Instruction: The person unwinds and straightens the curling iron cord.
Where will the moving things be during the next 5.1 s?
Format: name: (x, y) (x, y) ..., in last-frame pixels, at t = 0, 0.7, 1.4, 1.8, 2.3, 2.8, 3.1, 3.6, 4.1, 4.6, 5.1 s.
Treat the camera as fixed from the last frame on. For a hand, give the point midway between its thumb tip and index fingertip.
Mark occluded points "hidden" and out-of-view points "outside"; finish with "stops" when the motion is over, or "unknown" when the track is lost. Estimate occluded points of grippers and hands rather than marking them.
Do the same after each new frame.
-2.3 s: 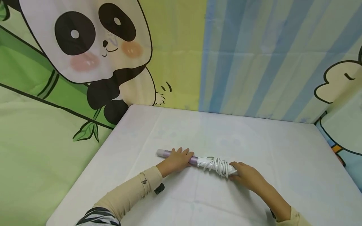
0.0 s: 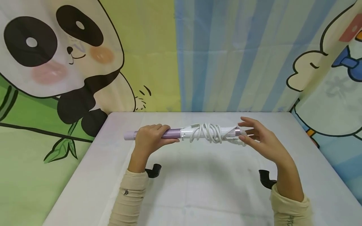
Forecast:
right hand: (239, 128) (242, 135) (243, 141) (241, 140) (235, 139) (238, 133) (237, 132) (235, 132) (245, 129) (256, 127) (249, 124)

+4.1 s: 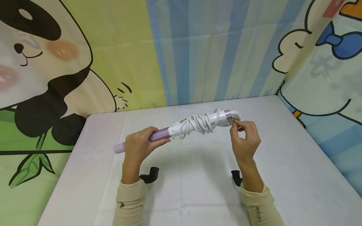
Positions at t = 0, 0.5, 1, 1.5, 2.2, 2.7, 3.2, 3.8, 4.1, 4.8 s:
purple and white curling iron with cord: (176, 130) (174, 131) (174, 130) (177, 132) (176, 132) (177, 132) (172, 128) (171, 129) (171, 131) (168, 131)
right hand: (235, 122) (246, 120) (238, 117) (234, 126) (234, 127) (233, 127) (231, 133) (223, 139) (212, 142) (209, 144)

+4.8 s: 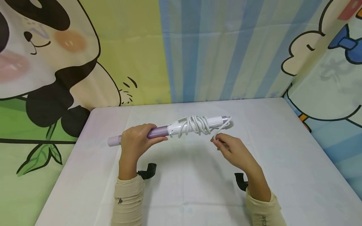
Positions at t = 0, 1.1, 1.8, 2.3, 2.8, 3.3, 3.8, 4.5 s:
right hand: (213, 145) (233, 139) (225, 138) (206, 136) (199, 143) (200, 148) (208, 143) (229, 130)

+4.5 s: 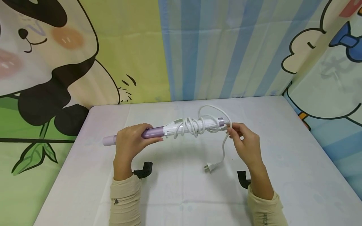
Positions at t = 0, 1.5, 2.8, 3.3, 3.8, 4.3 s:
purple and white curling iron with cord: (167, 130) (160, 122) (160, 126) (162, 126) (160, 125) (157, 123)
left hand: (154, 136) (144, 130) (147, 133) (147, 133) (146, 132) (143, 131)
right hand: (229, 128) (263, 121) (218, 131) (226, 124) (223, 126) (224, 135)

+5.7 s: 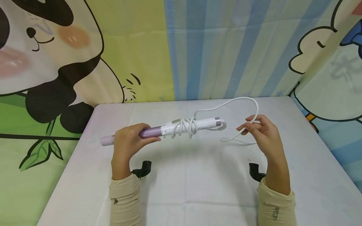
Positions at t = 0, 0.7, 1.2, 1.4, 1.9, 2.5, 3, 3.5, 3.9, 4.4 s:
purple and white curling iron with cord: (164, 131) (157, 119) (162, 120) (163, 121) (163, 122) (167, 126) (172, 131) (169, 126) (165, 120) (166, 122)
left hand: (152, 136) (144, 127) (148, 129) (149, 129) (149, 129) (153, 133) (157, 136) (152, 132) (149, 129) (152, 131)
right hand: (245, 123) (240, 126) (227, 122) (214, 126) (206, 139) (225, 133) (248, 120) (236, 129) (229, 144) (229, 154)

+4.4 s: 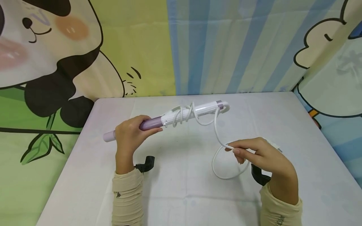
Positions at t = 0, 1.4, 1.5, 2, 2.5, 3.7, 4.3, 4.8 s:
purple and white curling iron with cord: (167, 119) (161, 116) (154, 113) (139, 109) (150, 114) (159, 117) (159, 121) (157, 117)
left hand: (153, 127) (143, 126) (137, 124) (125, 121) (137, 123) (147, 125) (145, 128) (143, 126)
right hand: (231, 152) (252, 116) (252, 116) (239, 116) (202, 117) (187, 120) (221, 106) (211, 123)

